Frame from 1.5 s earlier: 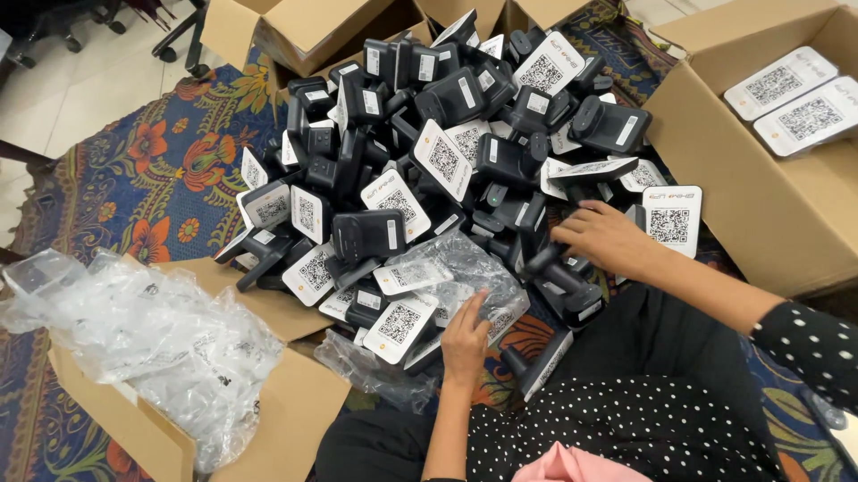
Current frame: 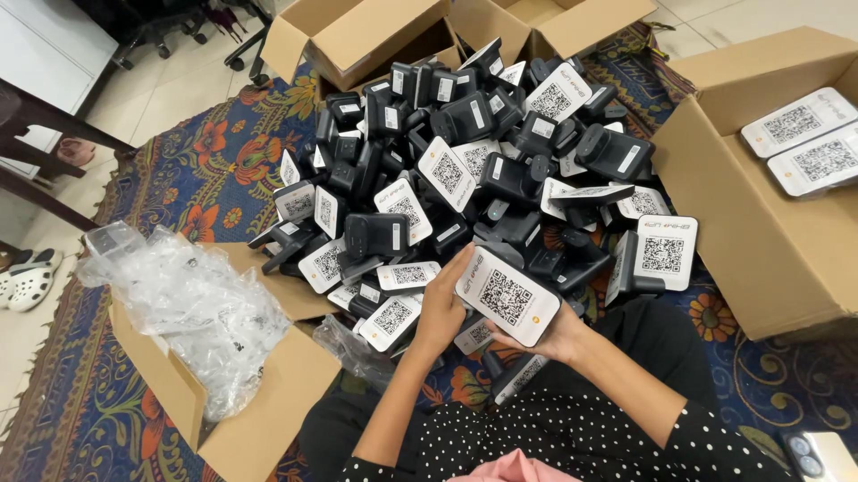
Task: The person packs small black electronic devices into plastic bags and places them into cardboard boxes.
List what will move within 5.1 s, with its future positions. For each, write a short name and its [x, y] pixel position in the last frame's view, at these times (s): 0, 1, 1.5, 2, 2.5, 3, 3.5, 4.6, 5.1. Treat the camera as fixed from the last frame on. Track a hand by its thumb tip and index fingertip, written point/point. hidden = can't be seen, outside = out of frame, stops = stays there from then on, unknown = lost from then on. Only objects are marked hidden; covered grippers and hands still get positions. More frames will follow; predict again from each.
black device with white QR face: [508, 296] [484, 263] [480, 305] [507, 315] [505, 319] [508, 269] [712, 175] outside [854, 207]
clear plastic bag: [485, 277] [496, 273] [480, 297] [502, 304] [505, 312] [515, 264] [723, 161] outside outside
left hand: [454, 297]/[475, 246] [540, 351]/[567, 288] [458, 285]/[445, 244] [469, 305]/[469, 260] [518, 311]/[489, 273] [466, 263]/[484, 258] [655, 185]/[677, 175] outside [661, 259]/[667, 220]
right hand: [531, 283]/[497, 293] [530, 287]/[511, 289] [492, 307]/[497, 296] [496, 262]/[497, 256] [496, 275]/[495, 264] [549, 238]/[561, 230] [724, 189]/[715, 172] outside [706, 218]/[706, 195]

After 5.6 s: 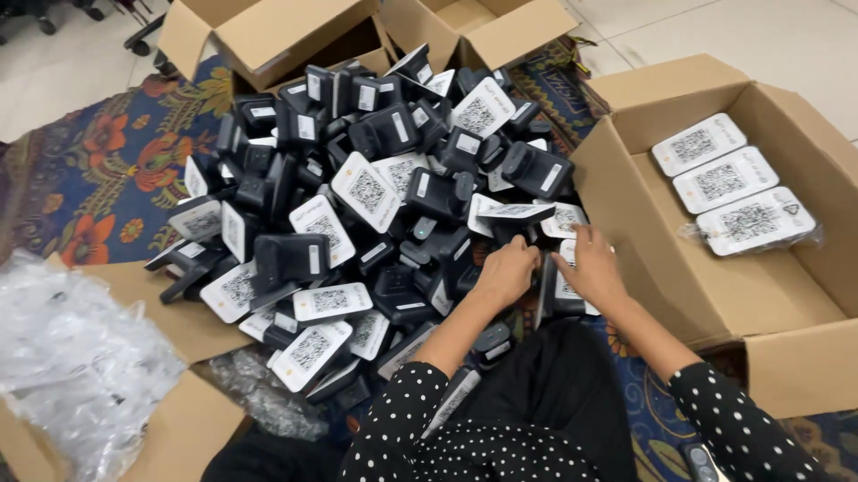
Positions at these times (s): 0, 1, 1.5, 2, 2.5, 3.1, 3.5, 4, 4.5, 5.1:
black device with white QR face: [574, 270] [542, 273] [400, 301] [430, 284] stops
clear plastic bag: [268, 392] [268, 392] [268, 392] [255, 368] [278, 367] [326, 291] [348, 295] [353, 289] [337, 315] [341, 306]
left hand: [529, 265]/[534, 261] [514, 309]/[507, 279] [325, 329]/[317, 308] [283, 355]/[262, 353] [283, 342]/[270, 361] [363, 341]/[364, 316] [386, 343]/[383, 323] [334, 328]/[324, 314] [320, 331]/[315, 307] [313, 338]/[311, 317]
right hand: [557, 259]/[573, 224] [547, 284]/[537, 267] [394, 305]/[382, 297] [335, 340]/[317, 336] [296, 378]/[277, 365] [390, 287]/[389, 279] [406, 287]/[407, 299] [400, 290]/[387, 287] [372, 299]/[360, 294] [380, 327]/[395, 273]

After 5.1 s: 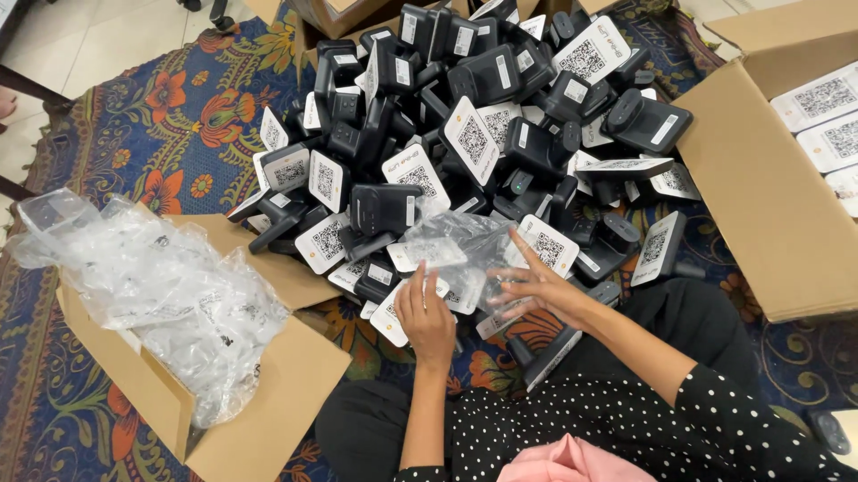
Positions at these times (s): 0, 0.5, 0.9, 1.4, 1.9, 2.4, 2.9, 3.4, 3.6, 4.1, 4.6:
black device with white QR face: [543, 249] [543, 249] [550, 245] [548, 274] [541, 268] [584, 270] [550, 279] [516, 253] [498, 245] [517, 281] [517, 299]
clear plastic bag: [463, 261] [477, 271] [478, 270] [484, 273] [471, 262] [485, 269] [517, 234] [458, 227] [475, 229] [524, 278] [524, 286]
left hand: [430, 291]/[431, 270] [486, 316]/[489, 309] [495, 328]/[502, 301] [496, 326]/[501, 302] [482, 315]/[488, 286] [509, 271]/[527, 242] [493, 269]/[522, 226] [509, 298]/[534, 255] [537, 312]/[547, 275] [507, 271]/[510, 225] [488, 269]/[494, 250]
right hand: [505, 284]/[513, 231] [554, 259]/[544, 273] [528, 255]/[502, 242] [560, 285]/[558, 236] [571, 268]/[567, 259] [625, 264]/[598, 258] [588, 272]/[562, 263] [558, 262]/[543, 257] [547, 266]/[533, 253] [519, 258]/[506, 248] [521, 272]/[526, 230]

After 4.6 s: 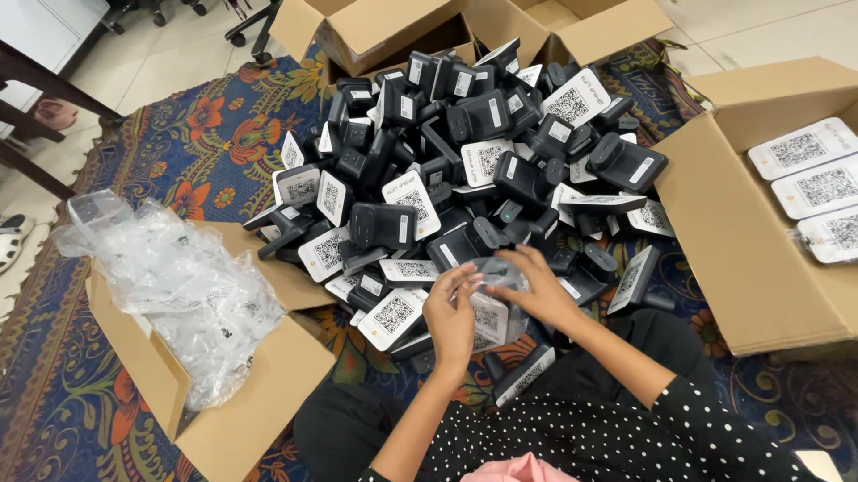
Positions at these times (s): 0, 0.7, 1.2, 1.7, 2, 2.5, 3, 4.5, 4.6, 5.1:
black device with white QR face: [491, 312] [500, 307] [576, 236] outside outside outside outside outside stops
clear plastic bag: [493, 297] [506, 296] [579, 223] outside outside outside outside outside stops
black device with white QR face: [602, 204] [602, 204] [602, 204] [602, 204] [602, 204] [602, 204] [602, 204] [599, 213] [592, 211] [584, 207]
large open cardboard box: [771, 221] [771, 221] [771, 221] [771, 221] [771, 221] [771, 221] [771, 221] outside outside outside
left hand: [465, 283]/[471, 266] [506, 305]/[490, 272] [559, 237]/[566, 230] outside [838, 301]/[841, 308] outside [834, 288]/[803, 268] [656, 245]/[653, 223] [653, 251]/[642, 227] [631, 256]/[634, 208]
right hand: [497, 289]/[503, 252] [516, 264]/[517, 256] [613, 251]/[626, 225] outside outside outside outside [744, 201]/[765, 192] [751, 205]/[769, 198] [728, 238]/[752, 224]

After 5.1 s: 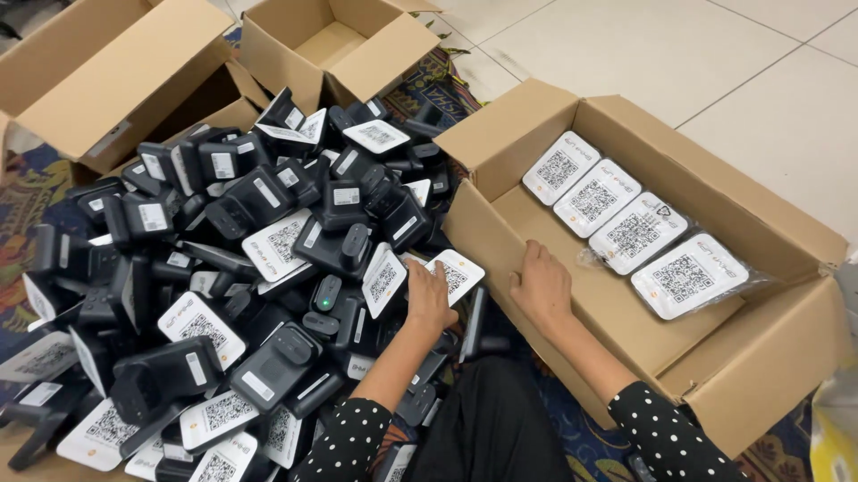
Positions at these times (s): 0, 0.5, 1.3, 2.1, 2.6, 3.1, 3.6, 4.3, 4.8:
black device with white QR face: [385, 278] [349, 372] outside [359, 442] stops
clear plastic bag: hidden hidden hidden outside [225, 422] [281, 418] [236, 444] [255, 446] [255, 446]
large open cardboard box: [633, 270] [582, 230] stops
left hand: [446, 311]/[433, 260] [351, 421]/[323, 358] outside/[159, 481] outside [210, 477]/[181, 461] [243, 435]/[238, 410] [213, 461]/[241, 460] [229, 455]/[238, 453] [182, 473]/[165, 472]
right hand: [512, 277]/[528, 256] [387, 391]/[353, 356] outside outside [277, 395]/[262, 399] [312, 384]/[310, 406] [259, 449]/[268, 426] outside/[227, 465] [285, 448]/[260, 398]

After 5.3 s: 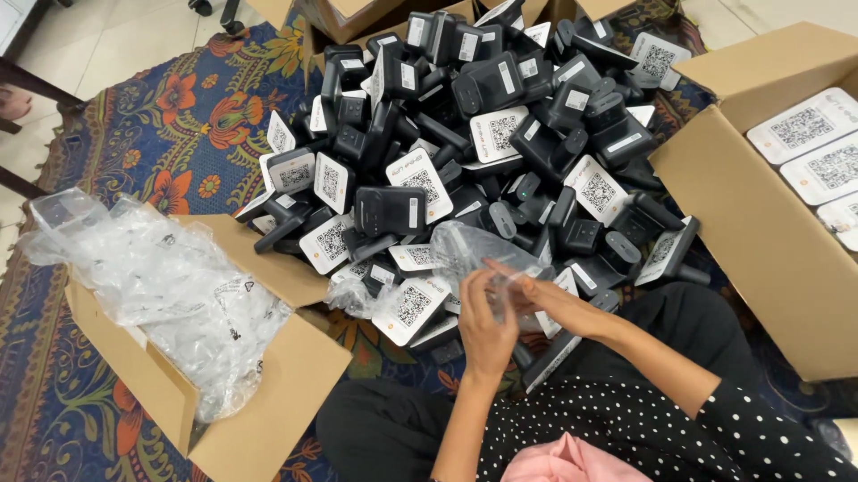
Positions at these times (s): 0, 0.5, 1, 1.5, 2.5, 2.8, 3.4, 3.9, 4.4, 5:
black device with white QR face: [556, 303] [554, 305] [542, 309] [612, 267] [563, 296] [584, 279] [521, 267] [538, 307] [537, 310] [585, 307]
clear plastic bag: [485, 261] [500, 276] [490, 276] [506, 273] [486, 253] [525, 236] [521, 272] [539, 280] [532, 299] [590, 298]
left hand: [518, 290]/[495, 270] [487, 274]/[477, 278] [492, 288]/[499, 296] [482, 261]/[492, 241] [541, 291]/[558, 252] [523, 308]/[542, 267] [585, 341]/[604, 285] [510, 268]/[503, 236] [511, 306]/[540, 255] [571, 310]/[567, 271]
right hand: [531, 280]/[493, 256] [550, 300]/[539, 272] [551, 324]/[560, 296] [635, 270]/[617, 250] [577, 278]/[567, 269] [616, 262]/[606, 256] [583, 275]/[556, 272] [561, 275]/[559, 248] [548, 250]/[537, 264] [584, 261]/[571, 252]

